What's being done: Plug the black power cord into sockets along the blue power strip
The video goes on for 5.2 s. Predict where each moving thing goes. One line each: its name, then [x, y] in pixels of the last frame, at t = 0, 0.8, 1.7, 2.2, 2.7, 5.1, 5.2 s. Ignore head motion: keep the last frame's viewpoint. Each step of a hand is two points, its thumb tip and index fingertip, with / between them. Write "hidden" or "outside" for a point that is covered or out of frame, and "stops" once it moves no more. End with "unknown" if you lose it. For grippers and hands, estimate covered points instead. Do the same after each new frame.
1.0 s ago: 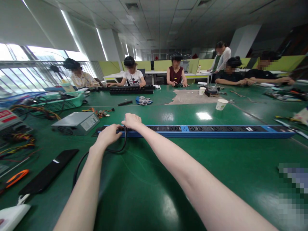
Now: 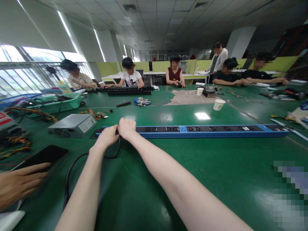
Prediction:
black power cord: [108, 157] [80, 150] [102, 158] [114, 160] [116, 156] [115, 159] [115, 159]
left hand: [118, 134]/[120, 130] [118, 117]/[120, 121] [109, 118]/[109, 115] [115, 140]/[109, 139] [112, 132]/[110, 130] [132, 131]/[132, 128] [132, 131]/[132, 128]
right hand: [120, 126]/[123, 124] [134, 120]/[132, 122] [132, 123]/[133, 122] [134, 122]/[136, 120] [133, 123]/[136, 122] unknown

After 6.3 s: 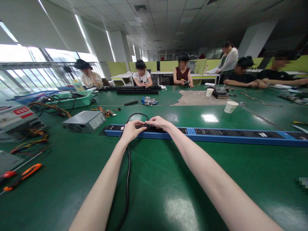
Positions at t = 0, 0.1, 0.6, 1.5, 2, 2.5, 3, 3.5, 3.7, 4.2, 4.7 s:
black power cord: [129, 157] [130, 157] [129, 157] [129, 141] [144, 162] [148, 159] [147, 161] [150, 162] [162, 163] [172, 172] [171, 172]
left hand: [147, 128]/[145, 124] [146, 128]/[145, 124] [147, 132]/[146, 124] [166, 121]/[167, 120] [183, 143]/[180, 146] [159, 136]/[160, 130] [157, 136]/[159, 130] [158, 136]/[160, 130] [158, 138]/[160, 129] [166, 138]/[170, 128] [167, 138]/[171, 128]
right hand: [144, 122]/[149, 126] [144, 122]/[149, 126] [146, 118]/[150, 120] [173, 117]/[171, 118] [175, 115]/[174, 116] [171, 125]/[172, 124] [166, 125]/[166, 123] [170, 124]/[171, 121] [186, 108]/[187, 106] [195, 127]/[195, 126] [194, 128]/[194, 127]

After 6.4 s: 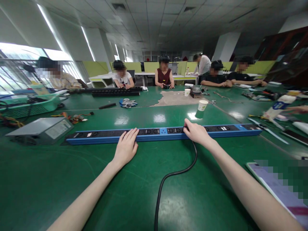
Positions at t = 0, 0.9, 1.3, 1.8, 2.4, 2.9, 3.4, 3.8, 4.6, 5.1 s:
black power cord: [168, 175] [194, 164] [171, 173] [172, 155] [172, 155] [171, 155] [170, 155] [169, 155] [171, 151] [181, 157]
right hand: [185, 128]/[185, 126] [201, 111]/[201, 112] [214, 114]/[212, 113] [204, 120]/[206, 120] [203, 122]/[207, 122] [201, 122]/[204, 121] [201, 123]/[204, 123] [200, 122]/[203, 123] [208, 110]/[211, 111] unknown

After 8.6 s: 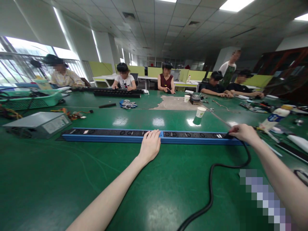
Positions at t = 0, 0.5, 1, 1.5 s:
black power cord: [211, 176] [210, 178] [225, 188] [226, 190]
right hand: [231, 133]/[232, 133] [232, 134]/[233, 132] [246, 132]/[246, 131] [242, 134]/[244, 132]

